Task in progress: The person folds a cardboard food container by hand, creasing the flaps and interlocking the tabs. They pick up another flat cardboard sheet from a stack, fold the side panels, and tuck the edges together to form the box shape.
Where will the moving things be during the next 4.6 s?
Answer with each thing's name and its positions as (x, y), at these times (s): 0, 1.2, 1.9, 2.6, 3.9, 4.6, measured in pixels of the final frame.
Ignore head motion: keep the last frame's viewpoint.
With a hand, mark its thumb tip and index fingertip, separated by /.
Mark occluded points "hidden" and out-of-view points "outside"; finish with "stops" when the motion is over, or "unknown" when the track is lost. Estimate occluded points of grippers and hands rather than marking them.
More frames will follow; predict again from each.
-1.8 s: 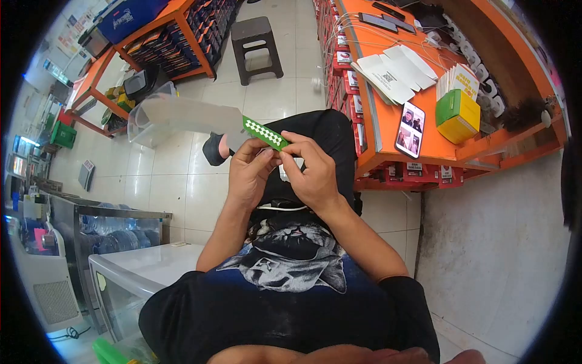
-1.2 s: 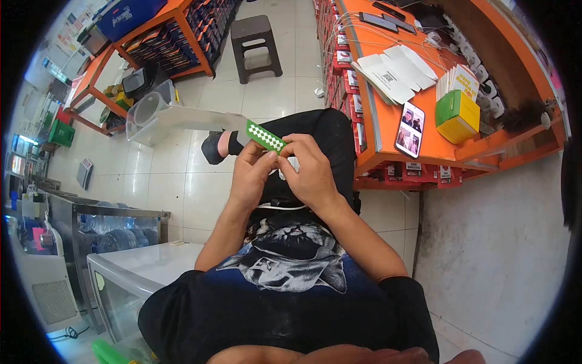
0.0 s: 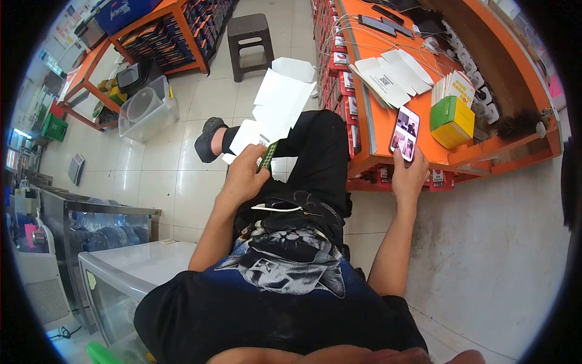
printed orange, green and yellow cardboard food box: (273, 114) (265, 112) (264, 150) (267, 143) (283, 150) (273, 143)
left hand: (265, 165)/(267, 149) (271, 147)/(269, 143) (272, 150)/(275, 140) (256, 141)/(259, 145) (288, 163)/(286, 158) (276, 149)/(280, 149)
right hand: (396, 150)/(415, 143) (292, 140)/(288, 132) (281, 155)/(284, 150) (390, 123)/(407, 115) (301, 142)/(300, 142) (291, 151)/(292, 148)

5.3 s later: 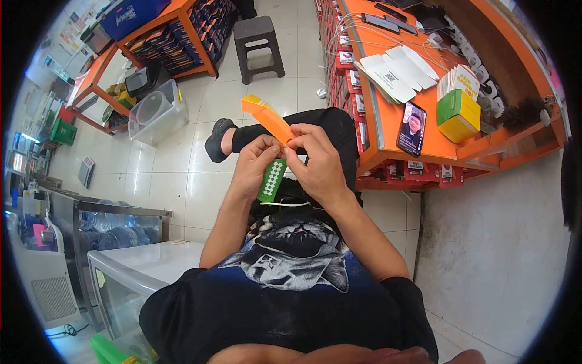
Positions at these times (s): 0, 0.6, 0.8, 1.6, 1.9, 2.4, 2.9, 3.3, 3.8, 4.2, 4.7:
printed orange, green and yellow cardboard food box: (275, 132) (267, 131) (266, 132) (273, 139) (274, 142) (273, 142) (272, 141) (270, 140) (266, 139) stops
left hand: (276, 142)/(282, 143) (273, 145)/(276, 132) (274, 143)/(277, 130) (277, 140)/(275, 125) (278, 142)/(276, 127) (277, 143)/(276, 127) (276, 143)/(275, 129) (273, 143)/(274, 131) (271, 142)/(271, 129) (266, 139)/(266, 126) (261, 138)/(260, 124)
right hand: (291, 147)/(295, 142) (288, 147)/(290, 142) (287, 148)/(290, 142) (343, 222)/(339, 198) (388, 346)/(384, 338) (388, 345)/(386, 335) (390, 330)/(378, 313) (286, 353)/(279, 352) (356, 160)/(339, 145) (319, 163)/(339, 149) (319, 141)/(335, 150)

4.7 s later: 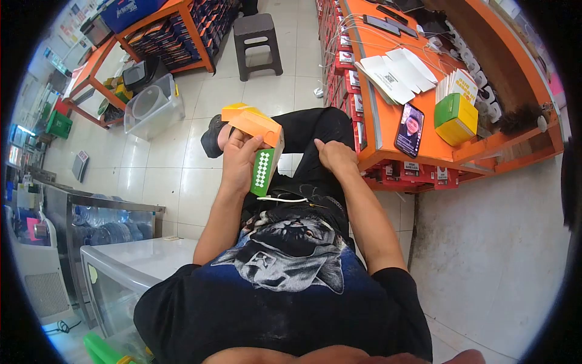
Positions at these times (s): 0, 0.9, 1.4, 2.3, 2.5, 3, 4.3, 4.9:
printed orange, green and yellow cardboard food box: (261, 135) (265, 123) (260, 127) (268, 125) (269, 125) (269, 123) (260, 115) (259, 101)
left hand: (260, 134)/(259, 119) (284, 147)/(275, 111) (237, 117)/(240, 101) (266, 126)/(264, 121) (272, 126)/(269, 122) (266, 126)/(265, 125) (264, 130)/(262, 115) (256, 134)/(255, 125)
right hand: (317, 140)/(332, 148) (261, 141)/(269, 104) (268, 137)/(273, 111) (282, 122)/(286, 112) (284, 122)/(289, 113) (281, 129)/(285, 122) (276, 134)/(283, 126) (332, 151)/(348, 134)

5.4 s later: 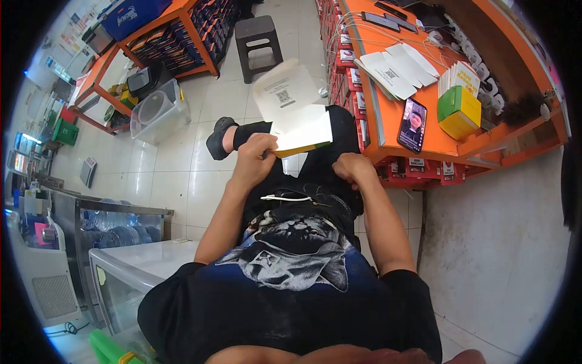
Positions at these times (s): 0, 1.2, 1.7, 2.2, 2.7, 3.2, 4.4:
printed orange, green and yellow cardboard food box: (293, 114) (252, 119) (242, 125) (249, 111) (240, 121) (240, 125) (232, 142)
left hand: (273, 146)/(273, 142) (286, 148)/(285, 141) (274, 140)/(273, 134) (274, 139)/(274, 135) (269, 141)/(268, 134) (269, 140)/(270, 127) (260, 136)/(256, 126)
right hand: (340, 167)/(347, 173) (305, 128)/(300, 123) (287, 140)/(288, 133) (288, 136)/(288, 134) (283, 149)/(283, 141) (283, 146)/(285, 137) (279, 144)/(279, 129)

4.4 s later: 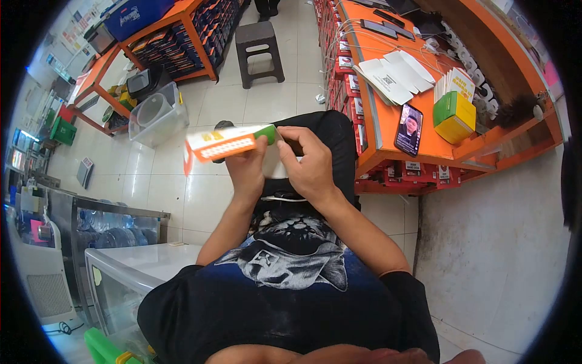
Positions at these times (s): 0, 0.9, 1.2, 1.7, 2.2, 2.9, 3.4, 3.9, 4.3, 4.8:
printed orange, green and yellow cardboard food box: (235, 143) (249, 143) (240, 159) (237, 153) (240, 135) (260, 129) (250, 129) (255, 126) (251, 129) (245, 134)
left hand: (262, 138)/(258, 128) (272, 141)/(268, 123) (256, 145)/(249, 128) (265, 149)/(260, 133) (280, 149)/(274, 132) (229, 126)/(247, 120) (252, 134)/(248, 131) (257, 134)/(254, 130) (255, 134)/(256, 128) (250, 137)/(247, 123)
right hand: (281, 145)/(282, 130) (288, 141)/(290, 136) (287, 145)/(286, 138) (281, 145)/(284, 138) (263, 159)/(257, 135) (283, 143)/(275, 132) (271, 139)/(271, 127) (273, 135)/(274, 125) (272, 133)/(272, 125) (263, 142)/(264, 135)

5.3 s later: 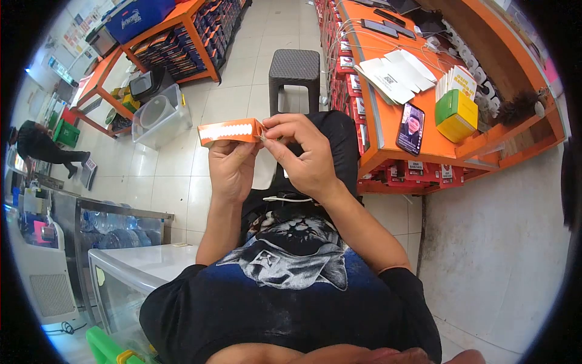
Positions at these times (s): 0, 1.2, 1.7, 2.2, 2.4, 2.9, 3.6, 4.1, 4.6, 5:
printed orange, green and yellow cardboard food box: (241, 135) (259, 186) (269, 182) (274, 186) (273, 186) (272, 167) (246, 132) (256, 119) (270, 155) (280, 152)
left hand: (246, 138)/(245, 123) (243, 126)/(256, 119) (244, 125)/(261, 128) (246, 127)/(264, 127) (245, 131)/(262, 130) (259, 149)/(270, 152) (267, 158)/(269, 138) (262, 158)/(254, 123) (252, 144)/(242, 122) (269, 143)/(254, 118)
right hand: (269, 144)/(269, 135) (272, 132)/(262, 137) (280, 124)/(278, 140) (278, 131)/(275, 137) (276, 131)/(273, 135) (280, 140)/(283, 154) (269, 163)/(268, 121) (281, 144)/(277, 123) (307, 119)/(278, 122) (286, 139)/(295, 111)

